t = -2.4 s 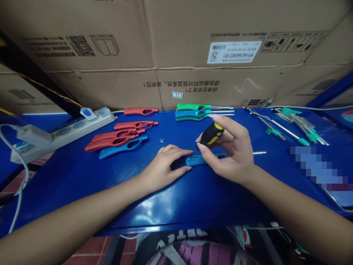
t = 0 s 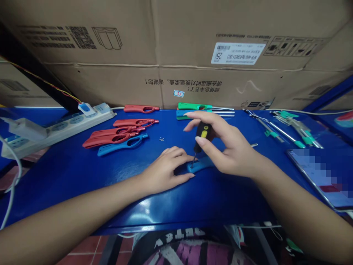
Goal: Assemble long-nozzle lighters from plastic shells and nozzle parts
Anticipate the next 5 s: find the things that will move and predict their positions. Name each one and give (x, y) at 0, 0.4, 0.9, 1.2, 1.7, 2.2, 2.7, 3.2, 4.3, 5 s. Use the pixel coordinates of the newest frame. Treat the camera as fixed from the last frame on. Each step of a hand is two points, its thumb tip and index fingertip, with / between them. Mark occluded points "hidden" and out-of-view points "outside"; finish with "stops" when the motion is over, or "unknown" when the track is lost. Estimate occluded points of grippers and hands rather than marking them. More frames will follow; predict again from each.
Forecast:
black and yellow screwdriver: (202, 137) (198, 137) (207, 141) (206, 140) (205, 145) (203, 143) (204, 145) (205, 142) (208, 147) (210, 143)
left hand: (194, 176)/(198, 161) (194, 177)/(199, 161) (194, 177)/(200, 164) (194, 177)/(195, 168) (194, 177)/(194, 167) (193, 176)/(195, 166) (194, 175)/(196, 166) (194, 176)/(196, 165) stops
right hand: (198, 142)/(188, 120) (201, 141)/(188, 123) (197, 146)/(192, 127) (202, 146)/(193, 125) (205, 142)/(195, 129) (202, 147)/(188, 123) (203, 146)/(190, 125) (199, 148)/(190, 129) (197, 154)/(192, 134) (199, 149)/(193, 133)

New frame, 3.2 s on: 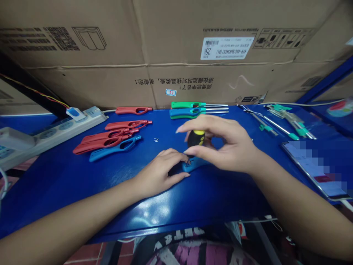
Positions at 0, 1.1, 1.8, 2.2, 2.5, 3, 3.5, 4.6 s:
right hand: (189, 148)/(178, 128) (187, 154)/(182, 134) (188, 149)/(182, 133) (192, 145)/(181, 132) (195, 145)/(182, 132) (199, 138)/(178, 129) (191, 143)/(181, 131) (189, 150)/(180, 132)

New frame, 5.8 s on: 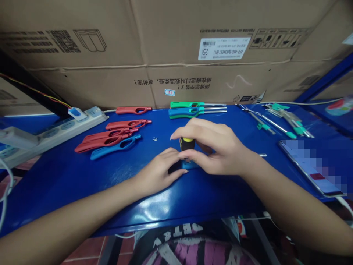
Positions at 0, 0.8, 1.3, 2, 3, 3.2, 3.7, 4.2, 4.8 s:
black and yellow screwdriver: hidden (265, 99) (250, 118) (247, 121) (242, 110) stops
blue long-nozzle lighter: (192, 164) (200, 148) (195, 120) (195, 118) (191, 119) stops
red lighter shell half, hollow side showing: (127, 124) (127, 124) (127, 124) (127, 124) (127, 124) (130, 122) (133, 122) (133, 120) (131, 100)
red lighter shell half: (127, 125) (127, 125) (127, 125) (127, 125) (127, 125) (130, 123) (133, 123) (133, 121) (132, 103)
left hand: (188, 171)/(191, 163) (181, 155)/(185, 147) (180, 126)/(182, 121) (180, 124)/(182, 119) (130, 121)/(126, 123) (137, 126)/(133, 126) (139, 125)/(136, 127) (141, 126)/(138, 128) (139, 113)/(136, 114)
right hand: (181, 153)/(172, 142) (248, 102)/(249, 100) (241, 126)/(235, 122) (239, 129)/(232, 121) (217, 131)/(207, 130) (216, 130)/(207, 130) (217, 130)/(207, 130) (216, 131)/(207, 131) (214, 132)/(203, 129)

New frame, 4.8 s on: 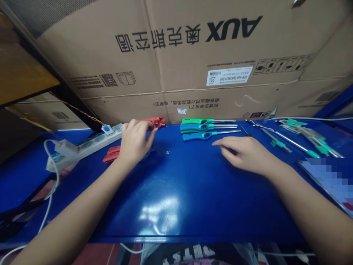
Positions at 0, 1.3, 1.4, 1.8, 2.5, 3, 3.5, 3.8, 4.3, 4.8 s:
red lighter shell half, hollow side showing: (152, 122) (202, 153) (204, 152) (206, 164) (209, 179) (204, 175) (204, 177) (205, 174) (192, 173) (192, 173)
red lighter shell half: (152, 124) (203, 165) (203, 165) (204, 168) (201, 161) stops
metal nozzle tube with wires: (290, 141) (290, 141) (290, 141) (290, 141) (290, 141) (290, 141) (290, 141) (290, 141) (289, 136) (288, 131)
left hand: (156, 130)/(153, 131) (187, 167)/(189, 152) (188, 168)/(189, 150) (188, 172)/(190, 163) (190, 172)/(194, 165) (186, 171)/(193, 167) (186, 175)/(194, 168) (188, 173)/(197, 168) (193, 183)/(197, 170) (191, 182)/(196, 170)
right hand: (222, 148)/(212, 145) (218, 145)/(216, 146) (222, 142)/(221, 144) (224, 156)/(229, 162) (217, 173)/(231, 170) (217, 170)/(215, 169) (217, 169)/(215, 170) (212, 163)/(210, 160) (271, 132)/(278, 129) (275, 131)/(282, 130)

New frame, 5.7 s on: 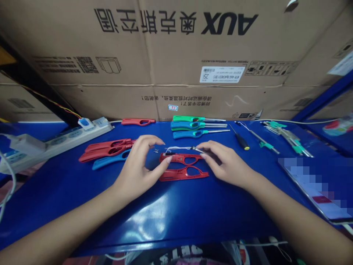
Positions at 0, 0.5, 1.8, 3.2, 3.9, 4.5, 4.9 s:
metal nozzle tube with wires: (200, 150) (186, 166) (203, 168) (210, 168) (212, 157) (210, 158) (209, 159)
left hand: (168, 156)/(166, 144) (176, 172)/(182, 166) (175, 178)/(184, 162) (179, 176)/(187, 170) (177, 178)/(183, 167) stops
right hand: (204, 156)/(197, 149) (196, 170)/(188, 166) (196, 174)/(212, 175) (206, 175)/(217, 174) (208, 162)/(220, 163) (206, 163)/(218, 164) (205, 165)/(216, 164)

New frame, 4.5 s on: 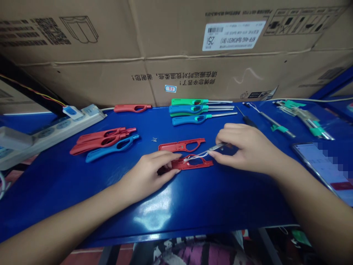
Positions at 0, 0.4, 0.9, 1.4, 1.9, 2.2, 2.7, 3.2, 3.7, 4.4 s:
metal nozzle tube with wires: (216, 147) (215, 149) (216, 153) (216, 160) (210, 161) (208, 161) stops
left hand: (177, 169)/(183, 157) (178, 171)/(184, 159) (179, 173)/(186, 160) (179, 174)/(187, 167) (177, 174)/(181, 170) (175, 173)/(179, 169) (176, 172)/(181, 168) (176, 172)/(182, 168) (175, 173)/(180, 169) (177, 172)/(182, 166)
right hand: (210, 152)/(224, 152) (209, 154)/(222, 153) (211, 157)/(221, 154) (215, 165)/(227, 163) (209, 160)/(213, 161) (212, 158)/(213, 161) (211, 161)/(217, 164) (205, 162)/(211, 161) (202, 161)/(209, 161) (202, 160)/(208, 160)

